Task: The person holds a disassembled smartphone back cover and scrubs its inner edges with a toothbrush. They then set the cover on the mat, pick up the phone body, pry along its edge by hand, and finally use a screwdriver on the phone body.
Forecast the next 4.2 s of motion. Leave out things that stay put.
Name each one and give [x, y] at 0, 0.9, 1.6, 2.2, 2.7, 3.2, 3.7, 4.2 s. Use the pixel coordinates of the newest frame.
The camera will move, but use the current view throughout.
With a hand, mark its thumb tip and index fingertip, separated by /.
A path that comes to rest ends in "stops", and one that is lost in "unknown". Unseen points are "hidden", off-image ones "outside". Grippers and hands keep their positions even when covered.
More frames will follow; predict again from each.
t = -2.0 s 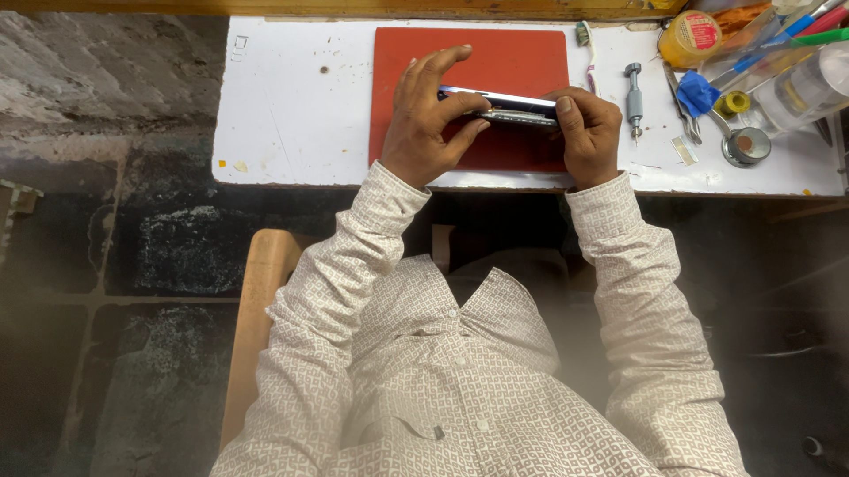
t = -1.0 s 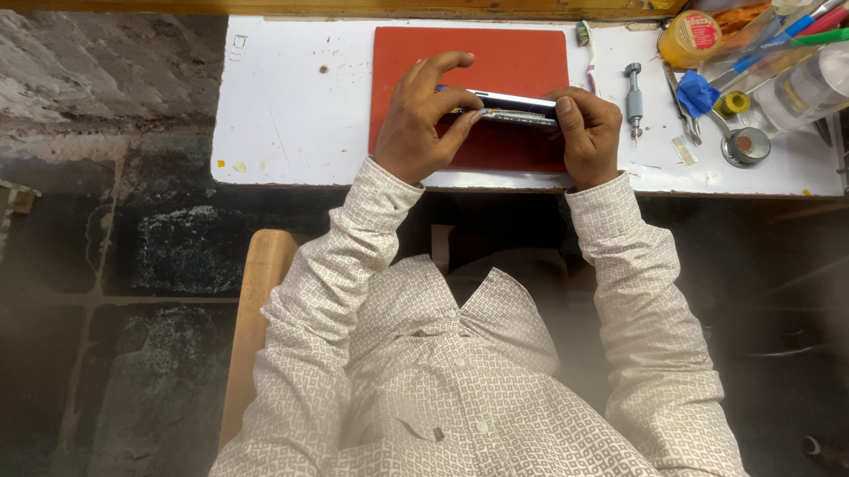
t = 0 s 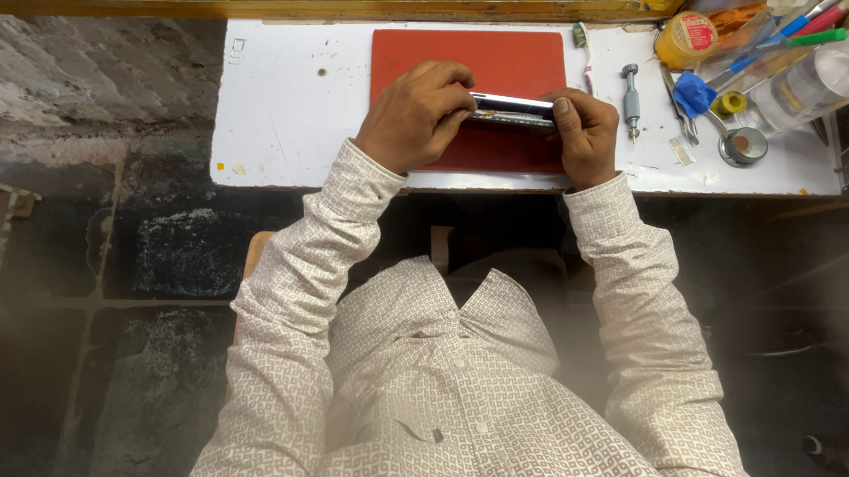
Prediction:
black smartphone body: [508, 119] [496, 119] [492, 118] [485, 116] [474, 127] [465, 97] [484, 86] [487, 96]
blue phone back cover: [504, 101] [501, 101] [494, 101] [485, 100] [543, 54] [540, 48] [518, 55] [517, 53]
left hand: [467, 112]/[464, 109] [482, 132]/[472, 108] [472, 130]/[457, 84] [431, 102]/[420, 104] [421, 114]/[409, 79] [417, 81]/[418, 59] [490, 89]/[488, 63] [497, 106]/[493, 76]
right hand: [556, 95]/[538, 102] [556, 94]/[536, 102] [557, 98]/[538, 105] [558, 97]/[542, 103] [615, 64]/[586, 90] [598, 72]/[599, 66] [563, 89]/[569, 76] [584, 104]/[598, 88]

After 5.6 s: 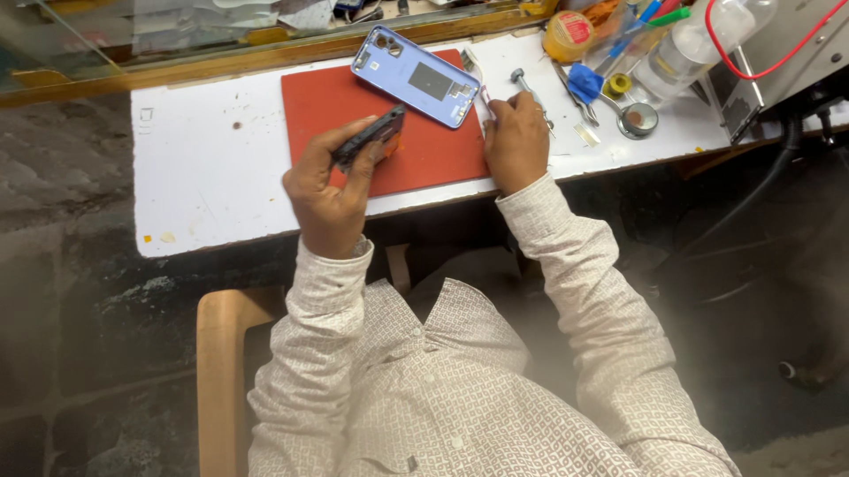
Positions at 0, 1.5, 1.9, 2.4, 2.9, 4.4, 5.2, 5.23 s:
black smartphone body: [370, 138] [342, 147] [339, 148] [335, 150] [329, 154] [320, 161] stops
round metal magnet: [637, 121] hidden hidden [625, 128] [634, 121] [632, 117] [616, 122] [617, 123]
crumpled blue tape wad: [584, 82] [584, 82] [584, 82] [584, 82] [584, 82] [584, 82] [572, 100] [572, 101]
left hand: [377, 143]/[365, 124] [342, 150]/[324, 139] [339, 151]/[321, 140] [331, 152]/[311, 140] [317, 152]/[296, 147] [307, 159]/[283, 157] stops
right hand: [496, 122]/[497, 105] [615, 112]/[612, 102] [600, 106]/[593, 95] [623, 116]/[622, 107] [651, 104]/[649, 88] [606, 117]/[629, 101] [605, 143]/[640, 101] [606, 142]/[643, 100]

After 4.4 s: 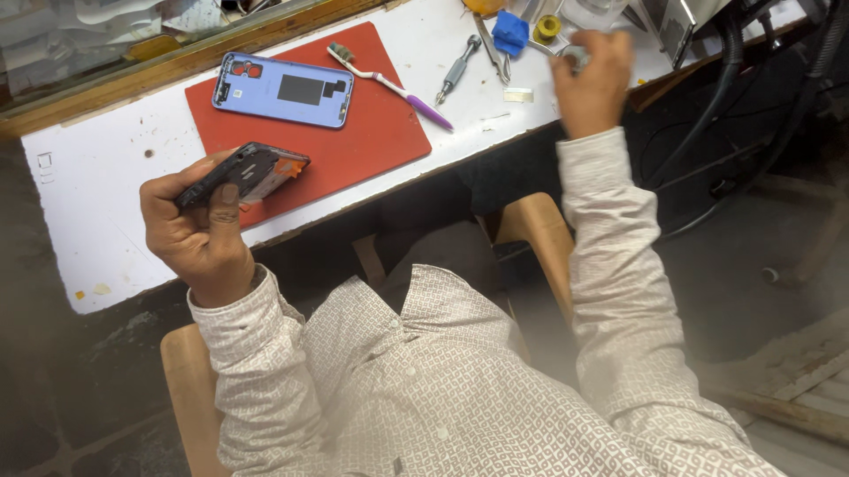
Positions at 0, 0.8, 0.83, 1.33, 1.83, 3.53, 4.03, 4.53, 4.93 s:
black smartphone body: [247, 176] [244, 176] [244, 176] [247, 174] [250, 172] [261, 173] [271, 169] [299, 152] [285, 161]
round metal magnet: [573, 58] [557, 68] [559, 68] [567, 71] hidden hidden hidden hidden hidden
crumpled blue tape wad: [511, 33] [504, 54] [504, 55] [522, 30] [510, 39] stops
left hand: [232, 178]/[204, 181] [227, 179]/[199, 183] [228, 179]/[199, 182] [231, 175]/[204, 178] [238, 176]/[212, 177] [256, 181]/[233, 172] [281, 173]/[260, 162] [307, 160]/[288, 143] [293, 164]/[276, 151]
right hand: [547, 63]/[567, 42] [550, 91]/[577, 40] [551, 90]/[579, 38] [562, 75]/[557, 52] [539, 52]/[530, 33] unknown

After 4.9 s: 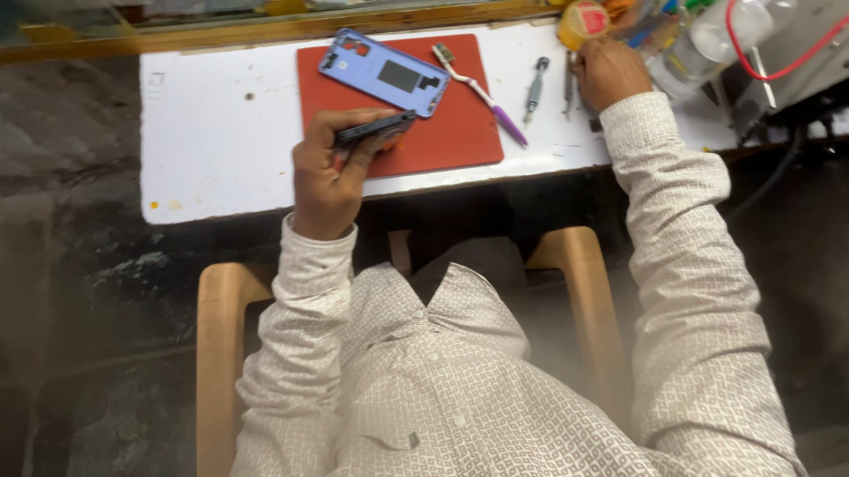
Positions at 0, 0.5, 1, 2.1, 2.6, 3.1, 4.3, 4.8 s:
black smartphone body: [375, 130] [369, 133] [369, 134] [425, 137] [436, 135] [438, 145] [449, 150] [454, 155]
thin metal pry tool: hidden hidden hidden hidden [526, 149] [491, 133] hidden hidden
left hand: [381, 135]/[372, 118] [375, 137]/[363, 125] [378, 139]/[365, 125] [432, 144]/[424, 126] [440, 145]/[432, 128] [440, 155]/[434, 137] [451, 162]/[448, 141] [453, 165]/[451, 145]
right hand: [578, 57]/[584, 61] [571, 109]/[559, 80] [579, 107]/[567, 97] [570, 163]/[564, 160] [514, 151]/[525, 117] [499, 134]/[505, 115] [495, 141]/[491, 130] [497, 140]/[492, 130]

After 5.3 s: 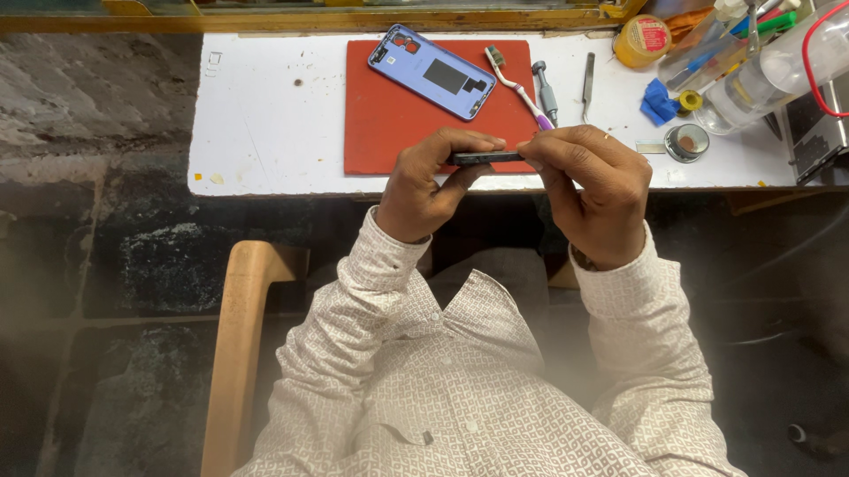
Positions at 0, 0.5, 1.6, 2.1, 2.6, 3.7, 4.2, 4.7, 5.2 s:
thin metal pry tool: hidden [533, 152] [534, 155] [533, 150] hidden hidden hidden [541, 205] [543, 202]
right hand: [535, 149]/[530, 141] [541, 147]/[542, 128] [541, 151]/[538, 129] [545, 141]/[541, 122] [534, 154]/[536, 139] [520, 162]/[525, 144] [516, 166]/[521, 151] [506, 171]/[507, 160] [507, 174]/[510, 167]

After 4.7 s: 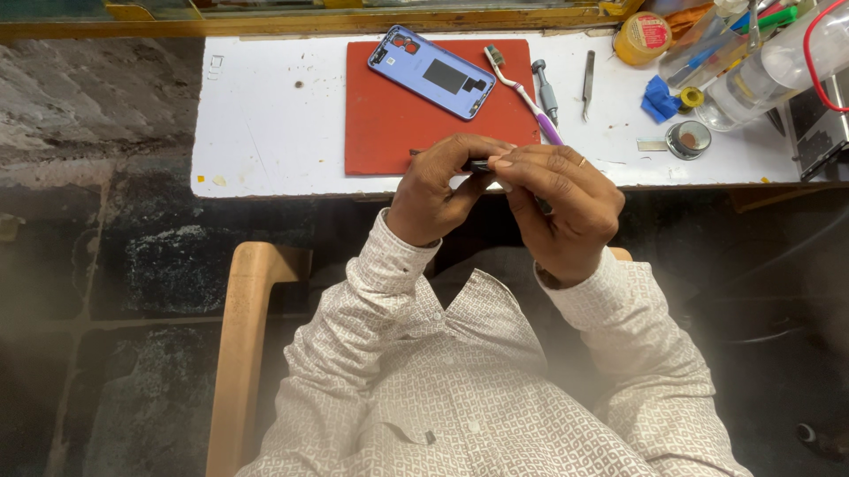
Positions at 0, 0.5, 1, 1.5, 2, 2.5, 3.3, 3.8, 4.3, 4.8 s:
black smartphone body: [482, 166] [482, 164] [479, 166] [479, 154] [474, 144] [451, 130] [477, 167] stops
thin metal pry tool: [541, 203] [543, 200] [544, 197] [546, 194] [543, 164] [540, 136] [572, 196] stops
left hand: [490, 175]/[499, 152] [489, 174]/[498, 152] [489, 177]/[497, 153] [484, 165]/[486, 142] [474, 155]/[472, 137] [463, 138]/[452, 115] [498, 177]/[498, 144] stops
right hand: [506, 170]/[507, 158] [507, 173]/[509, 165] [501, 173]/[502, 164] [517, 155]/[519, 149] [530, 141]/[534, 133] [546, 132]/[556, 118] [535, 169]/[540, 153] [539, 170]/[543, 156] [535, 173]/[538, 158] [536, 175]/[534, 159]

